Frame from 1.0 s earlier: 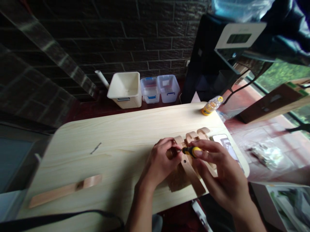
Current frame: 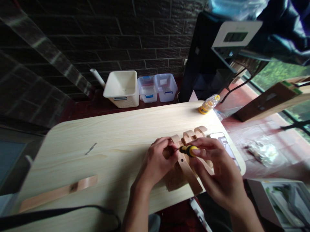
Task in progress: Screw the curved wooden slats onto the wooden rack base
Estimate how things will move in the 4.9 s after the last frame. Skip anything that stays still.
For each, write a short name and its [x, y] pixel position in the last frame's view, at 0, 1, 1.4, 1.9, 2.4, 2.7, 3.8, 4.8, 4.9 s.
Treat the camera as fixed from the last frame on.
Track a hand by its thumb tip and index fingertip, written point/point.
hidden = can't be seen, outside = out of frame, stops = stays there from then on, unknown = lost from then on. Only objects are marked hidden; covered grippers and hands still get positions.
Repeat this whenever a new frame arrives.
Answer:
right hand: [195, 163]/[193, 156] [194, 164]/[193, 160] [194, 164]/[193, 161] [194, 165]/[194, 162] [195, 161]/[191, 157] [197, 161]/[191, 157] [194, 163]/[190, 161] [192, 164]/[184, 159] [192, 166]/[186, 160]

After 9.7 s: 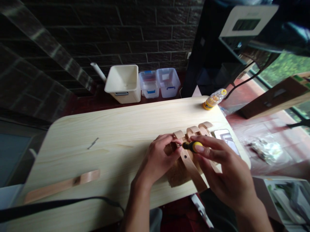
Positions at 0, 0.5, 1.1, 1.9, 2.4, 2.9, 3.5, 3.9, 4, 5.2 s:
right hand: [200, 158]/[193, 152] [199, 157]/[195, 152] [195, 157]/[194, 150] [200, 159]/[196, 149] [198, 160]/[194, 155] [204, 158]/[200, 150] [202, 160]/[200, 145] [198, 158]/[197, 144] [199, 158]/[197, 145] [201, 159]/[202, 149]

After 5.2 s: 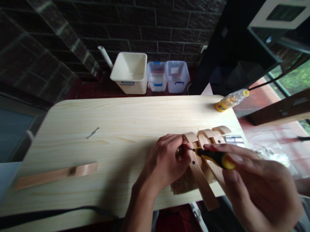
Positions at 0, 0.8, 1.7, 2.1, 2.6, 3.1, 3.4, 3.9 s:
right hand: [220, 173]/[229, 164] [217, 174]/[229, 166] [222, 176]/[227, 172] [218, 176]/[225, 168] [218, 175]/[228, 165] [217, 173]/[227, 162] [217, 172]/[225, 163] [219, 172]/[228, 166]

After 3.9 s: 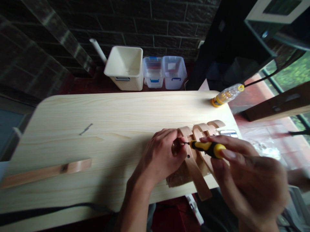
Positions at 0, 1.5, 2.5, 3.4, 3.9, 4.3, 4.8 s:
right hand: [212, 164]/[219, 157] [209, 163]/[216, 156] [209, 166]/[217, 155] [207, 164]/[214, 153] [209, 165]/[214, 158] [205, 162]/[213, 156] [207, 164]/[215, 158]

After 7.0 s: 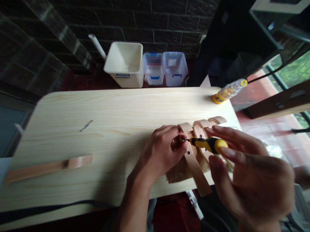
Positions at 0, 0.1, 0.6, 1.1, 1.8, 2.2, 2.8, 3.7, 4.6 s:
left hand: [183, 141]/[185, 141] [183, 141]/[185, 141] [182, 141]/[185, 141] [182, 142]/[185, 140] [183, 143]/[186, 139] [183, 143]/[186, 140] [185, 146]/[188, 135] [184, 144]/[187, 138] [183, 142]/[186, 140]

